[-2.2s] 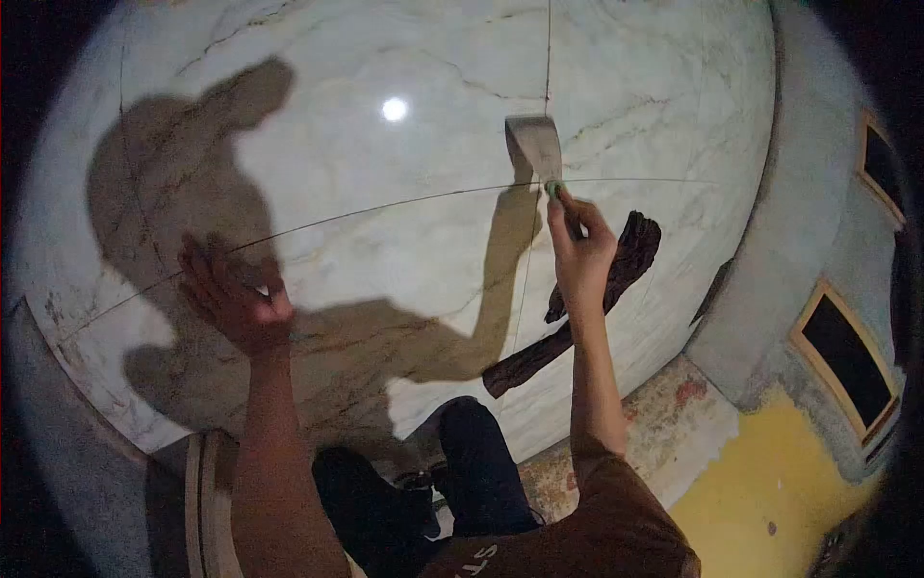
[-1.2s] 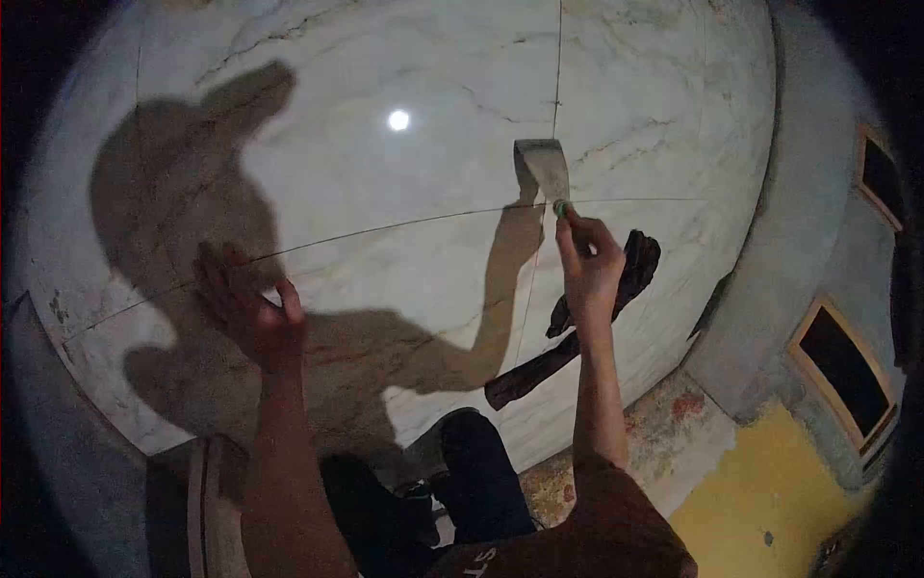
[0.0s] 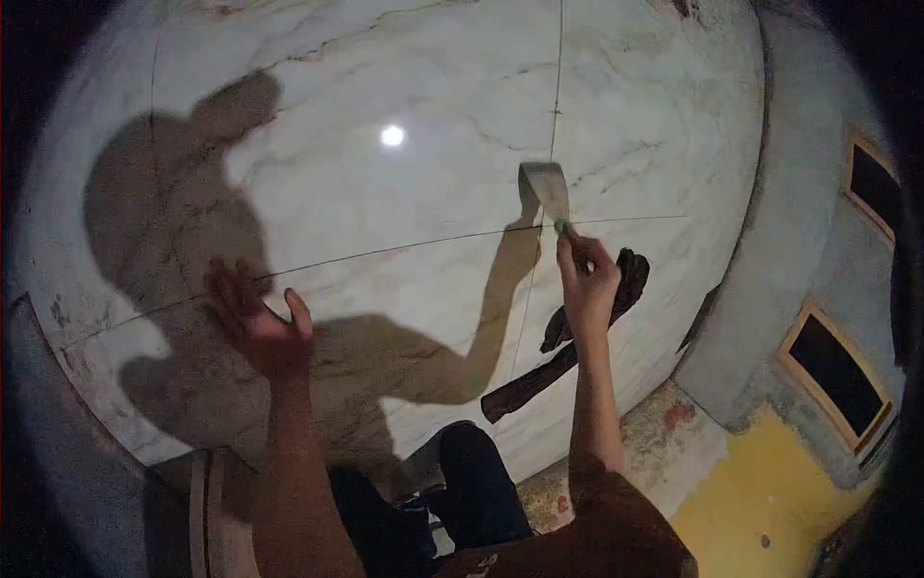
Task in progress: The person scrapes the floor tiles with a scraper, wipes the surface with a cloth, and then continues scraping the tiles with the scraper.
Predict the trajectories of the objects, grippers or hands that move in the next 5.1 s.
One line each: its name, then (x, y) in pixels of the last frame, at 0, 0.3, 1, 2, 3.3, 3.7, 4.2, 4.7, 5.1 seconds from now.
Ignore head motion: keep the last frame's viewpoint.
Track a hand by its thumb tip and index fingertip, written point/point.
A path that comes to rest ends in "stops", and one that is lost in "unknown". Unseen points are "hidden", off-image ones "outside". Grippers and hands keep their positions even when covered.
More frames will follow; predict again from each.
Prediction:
metal scraper with green handle: (557, 215) (582, 13) outside outside (593, 68) outside (544, 215) (525, 258) (530, 252)
right hand: (563, 241)/(568, 233) (588, 29)/(594, 29) outside (654, 4)/(648, 0) (617, 90)/(612, 80) outside (546, 238)/(545, 238) (527, 280)/(529, 277) (538, 278)/(542, 271)

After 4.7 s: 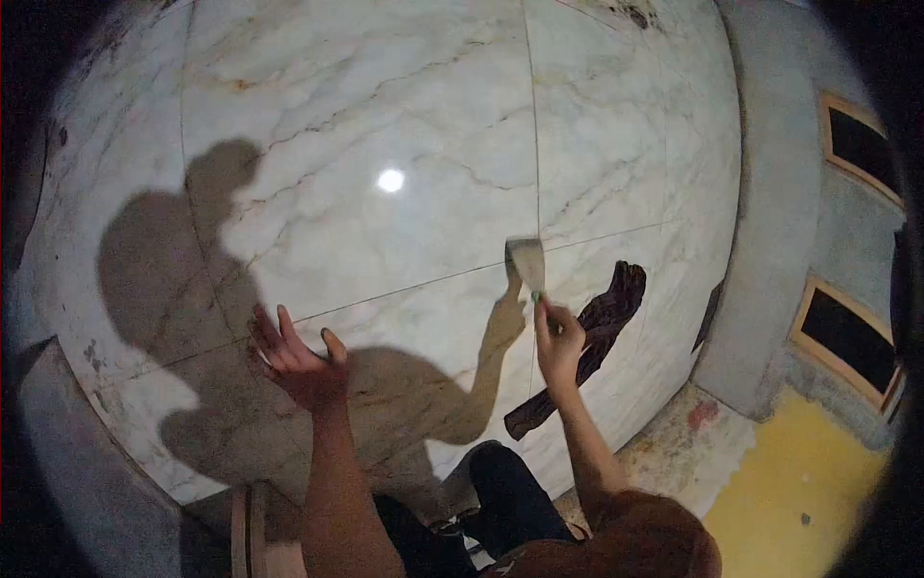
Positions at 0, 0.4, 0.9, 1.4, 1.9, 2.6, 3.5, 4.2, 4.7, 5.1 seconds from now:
metal scraper with green handle: (536, 288) (540, 282) (544, 277) (544, 266) (525, 229) (474, 314) (438, 321) (402, 320) (425, 293) (395, 334)
right hand: (540, 307)/(541, 304) (549, 303)/(552, 297) (551, 297)/(553, 293) (550, 287)/(552, 282) (529, 261)/(531, 257) (478, 339)/(483, 331) (444, 356)/(451, 345) (403, 351)/(422, 304) (411, 343)/(430, 299) (397, 359)/(422, 313)

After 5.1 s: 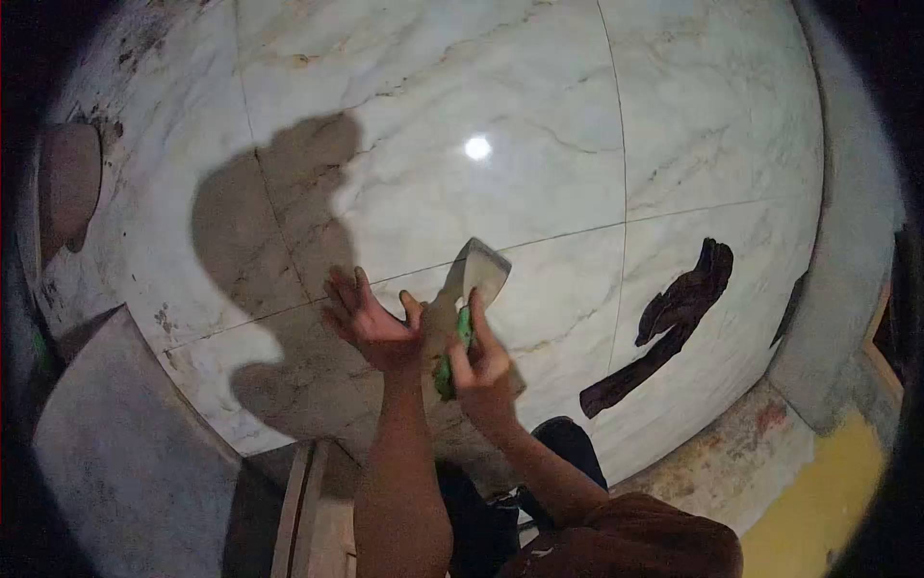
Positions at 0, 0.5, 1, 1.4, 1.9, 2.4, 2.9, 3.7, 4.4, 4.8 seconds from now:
metal scraper with green handle: (474, 301) (483, 272) (578, 143) (604, 58) outside outside (537, 277) (455, 292) (448, 268) (450, 286)
right hand: (475, 326)/(502, 280) (481, 294)/(507, 254) (571, 204)/(584, 165) (602, 81)/(600, 69) outside/(599, 10) outside (537, 312)/(548, 275) (452, 328)/(448, 281) (445, 310)/(438, 258) (445, 320)/(444, 275)

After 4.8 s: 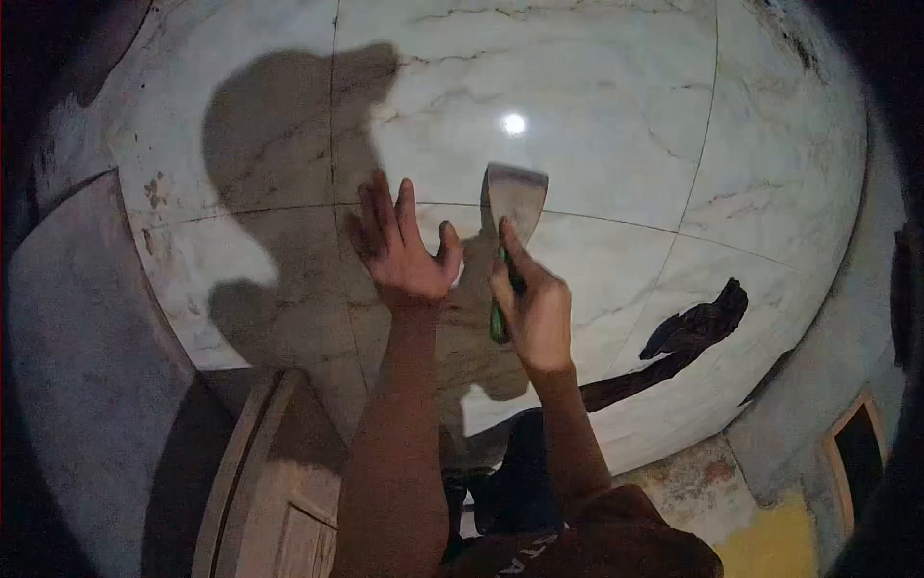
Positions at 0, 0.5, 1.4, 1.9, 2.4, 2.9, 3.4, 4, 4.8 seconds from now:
metal scraper with green handle: (510, 237) (517, 228) (511, 234) (511, 234) (511, 234) (511, 234) (511, 234) (511, 234) (521, 288)
left hand: (444, 222)/(404, 179) (444, 226)/(406, 183) (442, 222)/(399, 183) (455, 225)/(404, 180) (437, 218)/(393, 178) (421, 224)/(390, 187) (368, 229)/(353, 213) (350, 206)/(327, 187) (330, 150)/(326, 119)
right hand: (496, 272)/(511, 223) (508, 267)/(516, 223) (549, 221)/(560, 176) (553, 221)/(556, 178) (544, 226)/(537, 186) (537, 227)/(540, 186) (538, 239)/(540, 200) (531, 263)/(498, 252) (528, 298)/(499, 270)

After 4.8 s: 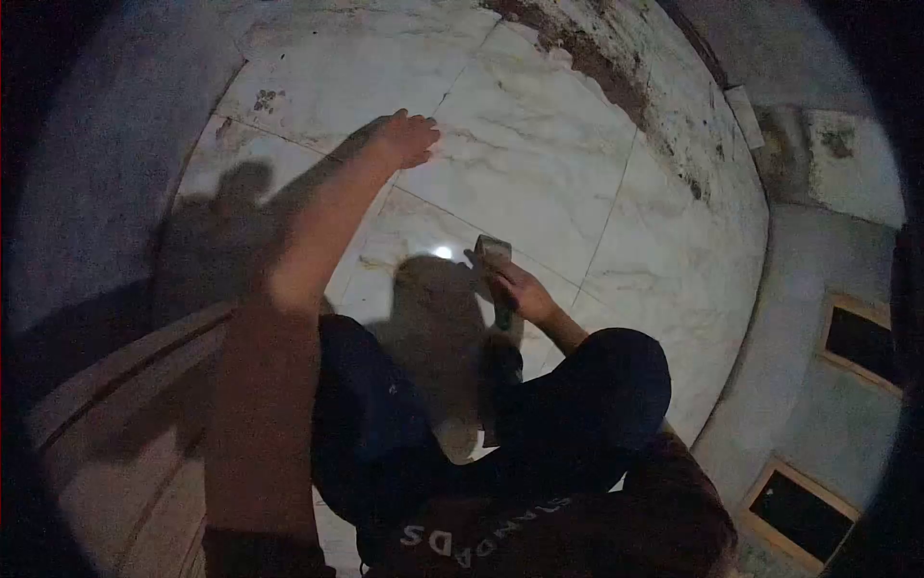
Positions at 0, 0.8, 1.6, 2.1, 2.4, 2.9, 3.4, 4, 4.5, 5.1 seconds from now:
metal scraper with green handle: (497, 277) (488, 247) (496, 261) (493, 249) (483, 246) (477, 253) (482, 246) (482, 253) (476, 242) (460, 240)
left hand: (421, 150)/(426, 134) (409, 206)/(409, 185) (505, 167)/(502, 144) (444, 206)/(461, 182) (446, 183)/(465, 155) (421, 203)/(447, 173) (400, 217)/(427, 184) (404, 220)/(430, 187) (397, 209)/(414, 179) (404, 216)/(415, 190)
right hand: (498, 288)/(486, 261) (482, 262)/(476, 236) (499, 266)/(501, 240) (503, 261)/(495, 227) (489, 256)/(482, 222) (480, 265)/(473, 234) (486, 257)/(483, 226) (482, 264)/(480, 235) (479, 255)/(475, 225) (463, 253)/(454, 227)

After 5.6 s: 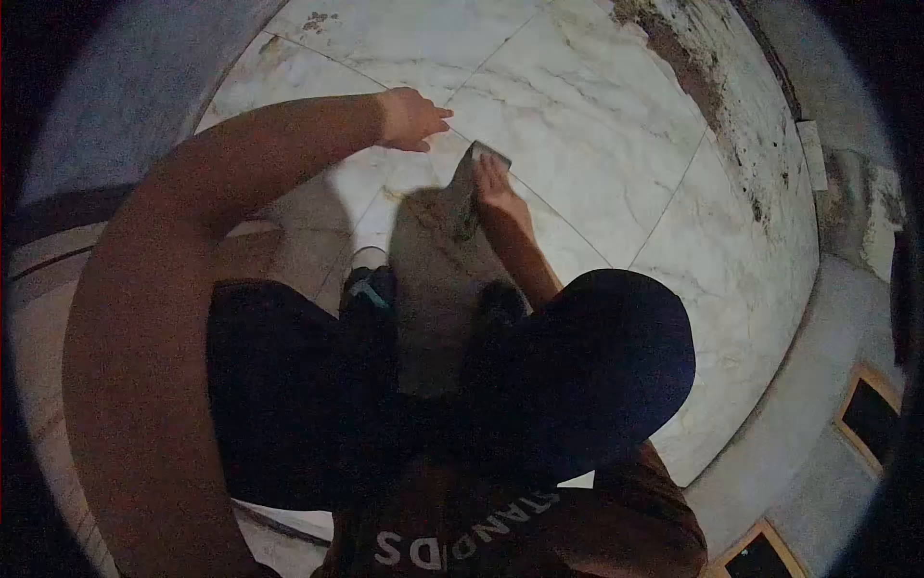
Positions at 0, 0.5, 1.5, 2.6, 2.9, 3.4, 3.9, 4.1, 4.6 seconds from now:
metal scraper with green handle: (481, 182) (476, 172) (466, 173) (461, 162) (458, 161) (445, 166) (442, 169) (441, 171) (453, 161)
left hand: (421, 150)/(441, 127) (417, 141)/(437, 117) (411, 130)/(430, 105) (412, 128)/(435, 97) (406, 127)/(429, 97) (408, 125)/(418, 102) (405, 126)/(415, 102) (401, 135)/(407, 110) (400, 134)/(407, 111)
right hand: (485, 191)/(483, 156) (481, 182)/(480, 145) (469, 184)/(468, 147) (466, 170)/(467, 136) (458, 167)/(460, 138) (449, 171)/(443, 140) (442, 176)/(444, 149) (443, 177)/(445, 150) (454, 168)/(459, 138)

